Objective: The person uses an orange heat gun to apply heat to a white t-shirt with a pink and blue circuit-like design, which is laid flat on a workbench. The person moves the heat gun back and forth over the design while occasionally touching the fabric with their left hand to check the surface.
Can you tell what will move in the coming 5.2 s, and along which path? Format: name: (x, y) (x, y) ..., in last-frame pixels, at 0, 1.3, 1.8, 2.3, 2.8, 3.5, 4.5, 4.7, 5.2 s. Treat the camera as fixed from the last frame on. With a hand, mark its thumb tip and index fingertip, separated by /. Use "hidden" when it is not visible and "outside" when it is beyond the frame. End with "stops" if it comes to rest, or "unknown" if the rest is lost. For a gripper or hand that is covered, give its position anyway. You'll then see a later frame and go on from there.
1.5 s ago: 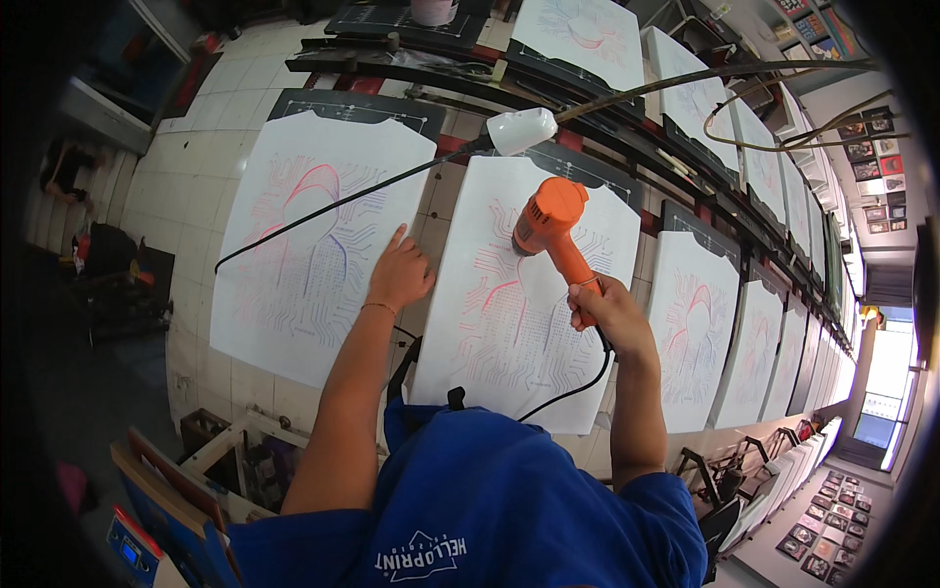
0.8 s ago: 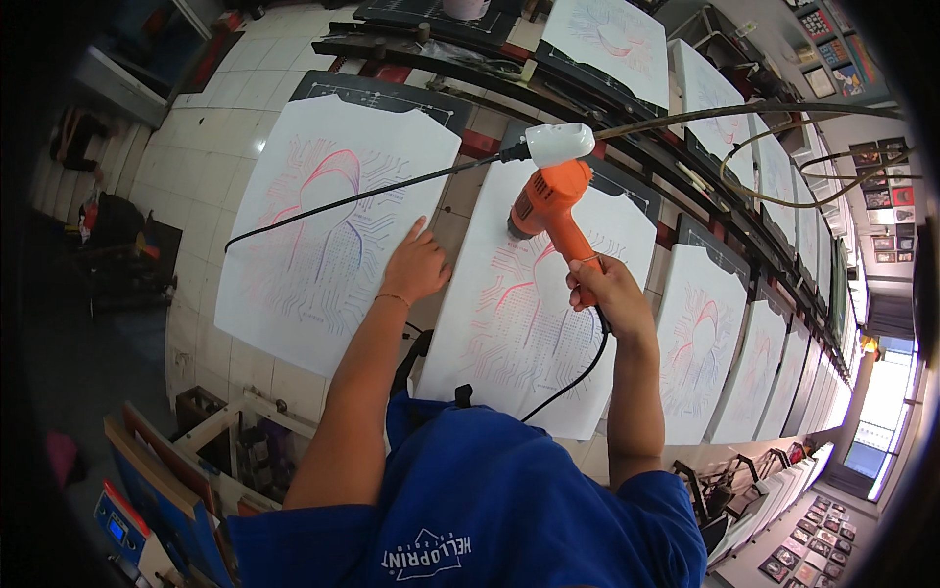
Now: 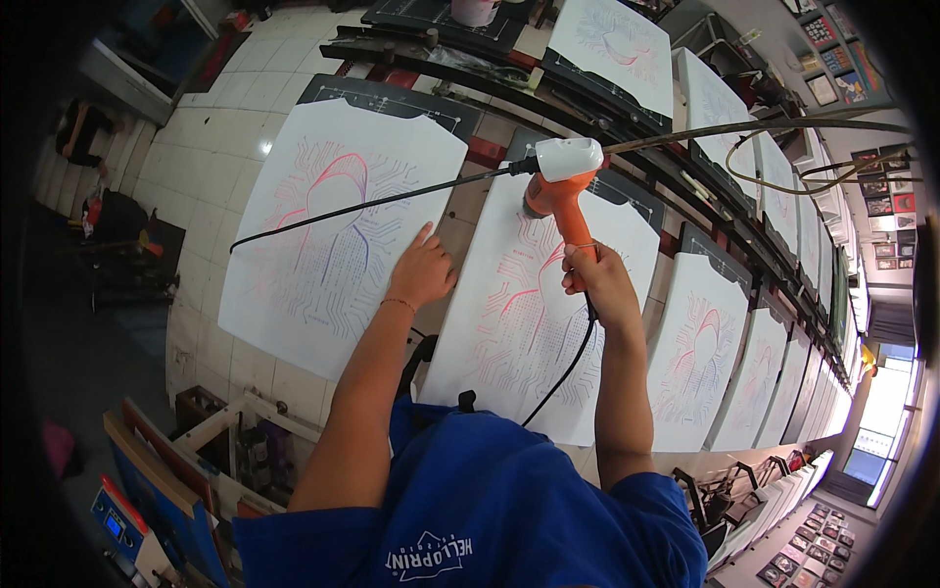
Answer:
orange heat gun: (561, 197) (582, 238) (550, 227) (530, 248) (579, 251) (633, 263) (635, 296) (596, 272) (570, 281)
left hand: (452, 274)/(439, 269) (451, 273)/(438, 271) (454, 261)/(457, 238) (455, 261)/(459, 232) (454, 260)/(458, 232) stops
right hand: (570, 246)/(567, 254) (598, 297)/(594, 305) (563, 294)/(561, 299) (550, 315)/(547, 315) (593, 314)/(589, 320) (634, 317)/(628, 325) (624, 346)/(613, 355) (594, 330)/(584, 340) (569, 344)/(564, 352)

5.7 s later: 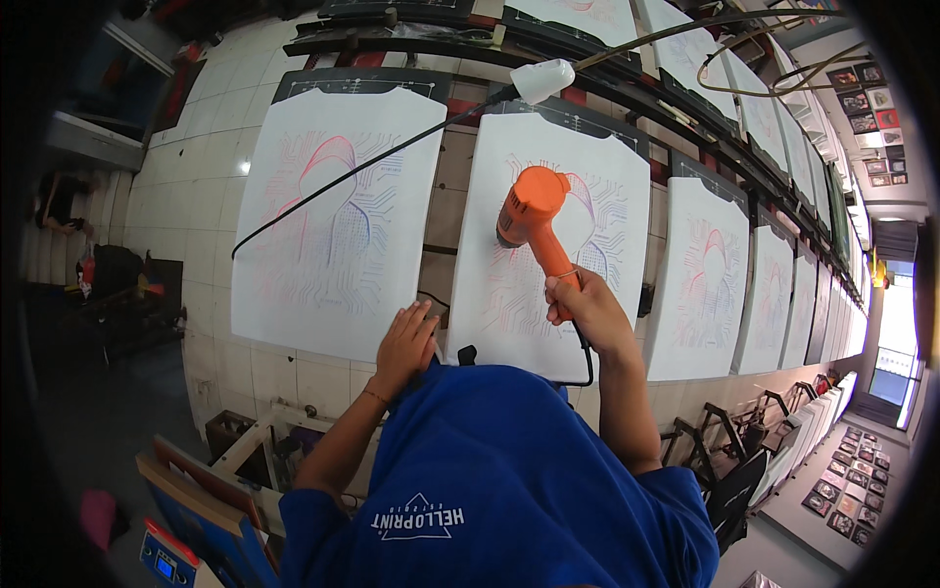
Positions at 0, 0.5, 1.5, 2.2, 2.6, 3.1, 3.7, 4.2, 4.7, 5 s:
orange heat gun: (533, 213) (562, 212) (586, 235) (548, 253) (595, 274) (586, 284) (518, 261) (509, 311) (526, 318) (561, 288)
left hand: (433, 337)/(434, 315) (434, 341)/(432, 323) (436, 342)/(431, 329) (439, 343)/(433, 325) (452, 295)/(441, 267) (450, 279)/(436, 253) stops
right hand: (550, 278)/(548, 284) (566, 278)/(565, 287) (586, 297)/(581, 306) (563, 319)/(558, 323) (597, 335)/(591, 337) (593, 346)/(588, 347) (542, 329)/(541, 331) (540, 376)/(538, 372) (558, 378)/(556, 376) (570, 359)/(568, 358)

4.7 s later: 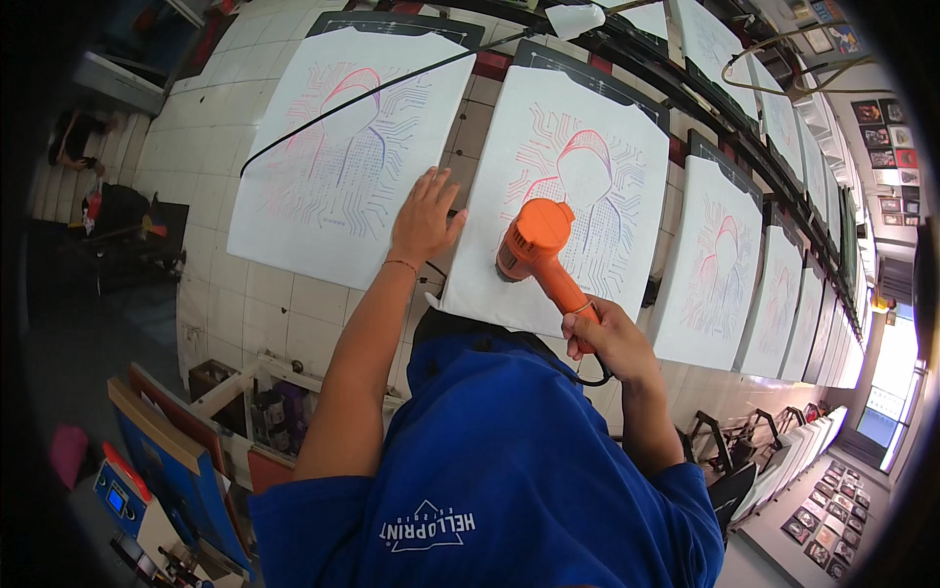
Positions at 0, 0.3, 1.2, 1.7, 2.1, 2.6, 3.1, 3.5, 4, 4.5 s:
orange heat gun: (538, 245) (578, 219) (603, 247) (621, 221) (627, 231) (653, 182) (630, 276) (639, 265) (669, 181) (658, 203)
left hand: (462, 211)/(453, 186) (461, 211)/(453, 186) (460, 207)/(450, 180) (523, 240)/(520, 201) (541, 196)/(538, 160) (524, 265)/(534, 228) (549, 188)/(552, 156) (526, 255)/(534, 220) (549, 177)/(552, 144) (533, 251)/(545, 217)
right hand: (567, 313)/(564, 316) (581, 294)/(578, 299) (604, 317)/(597, 324) (620, 281)/(611, 290) (628, 292)/(619, 302) (645, 239)/(634, 250) (625, 340)/(611, 339) (636, 327)/(623, 328) (660, 232)/(649, 244) (652, 256)/(644, 268)

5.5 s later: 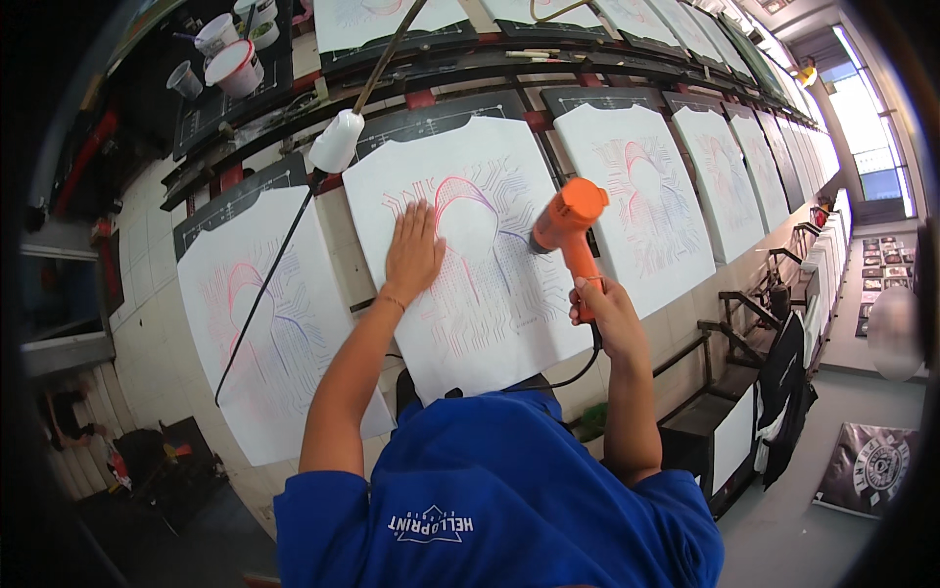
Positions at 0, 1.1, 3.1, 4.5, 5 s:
orange heat gun: (570, 220) (559, 320) (208, 237) (233, 237) (235, 253)
black power cord: (263, 287) (263, 287) (206, 252) (217, 277) (154, 465)
left hand: (441, 240)/(429, 208) (364, 374)/(344, 347) (168, 351)/(178, 356) (171, 369)/(179, 372) (164, 510)/(148, 498)
right hand: (578, 277)/(574, 287) (551, 386)/(535, 382) (219, 282)/(237, 271) (242, 277)/(261, 263) (246, 301)/(267, 283)

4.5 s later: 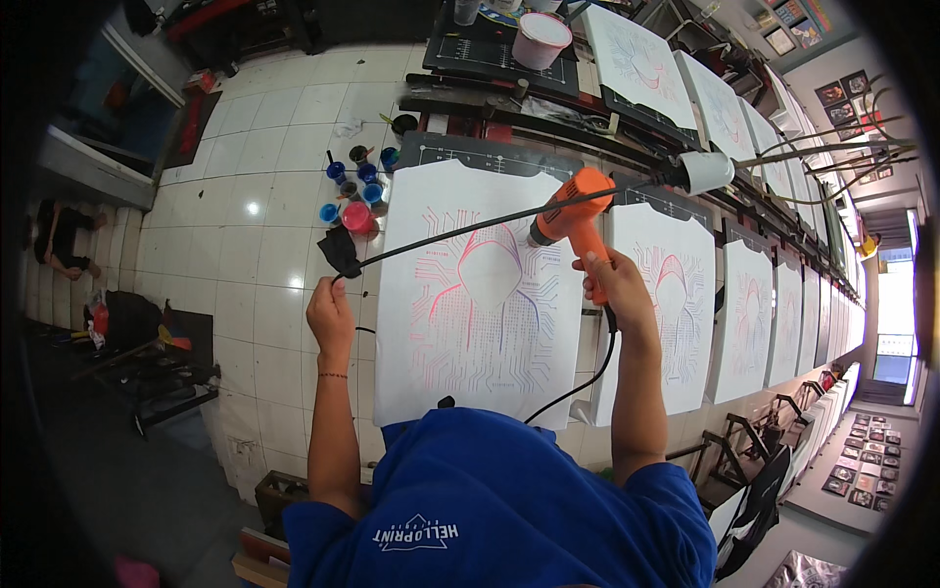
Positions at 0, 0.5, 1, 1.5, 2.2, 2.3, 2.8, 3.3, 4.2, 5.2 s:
orange heat gun: (579, 212) (577, 227) (574, 233) (570, 257) (554, 236) (549, 228) (540, 199) (524, 198) (490, 219) (479, 202)
black power cord: (492, 222) (570, 430) (621, 509) (616, 507) (540, 411) (548, 438) (550, 444) (550, 449) (555, 444) (557, 443)
left hand: (338, 278)/(337, 284) (459, 500)/(463, 485) (503, 570)/(516, 572) (487, 580)/(511, 585) (365, 470)/(368, 463) (361, 484)/(364, 477) (374, 525)/(385, 511) (386, 510)/(388, 501) (384, 508)/(389, 499) (381, 506)/(380, 500)
right hand: (586, 254)/(582, 249) (582, 278)/(581, 269) (575, 280)/(570, 274) (576, 311)/(572, 302) (565, 290)/(561, 283) (567, 275)/(563, 272) (559, 245)/(554, 247) (541, 246)/(536, 244) (509, 275)/(508, 270) (497, 256)/(499, 250)

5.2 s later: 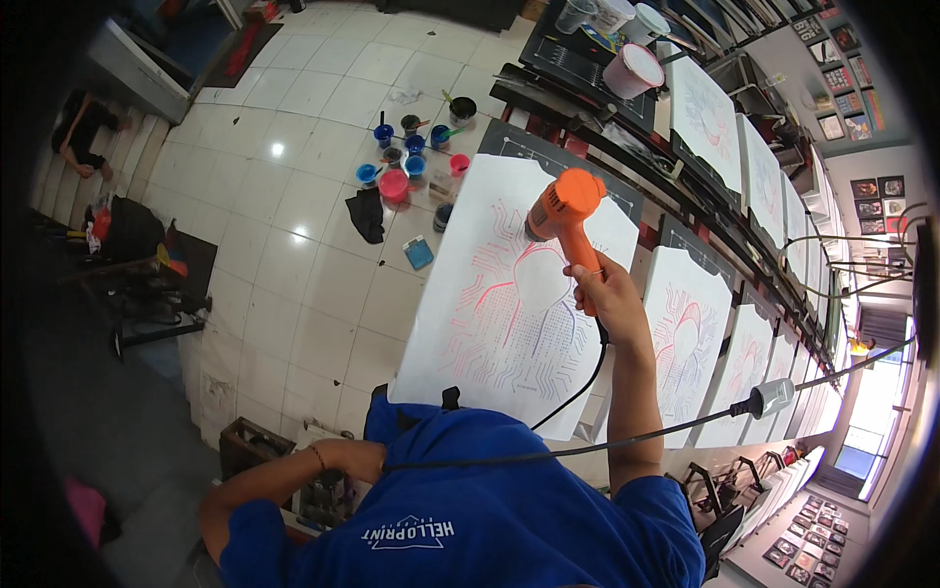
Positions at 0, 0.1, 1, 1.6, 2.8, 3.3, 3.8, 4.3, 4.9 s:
orange heat gun: (567, 212) (566, 206) (557, 226) (532, 201) (524, 225) (500, 239) (544, 253) (517, 272) (515, 270)
right hand: (575, 267)/(570, 261) (581, 253)/(574, 251) (573, 277)/(568, 269) (547, 253)/(543, 247) (540, 282)/(537, 270) (523, 294)/(518, 281) (559, 309)/(555, 295) (533, 330)/(529, 312) (526, 331)/(524, 317)

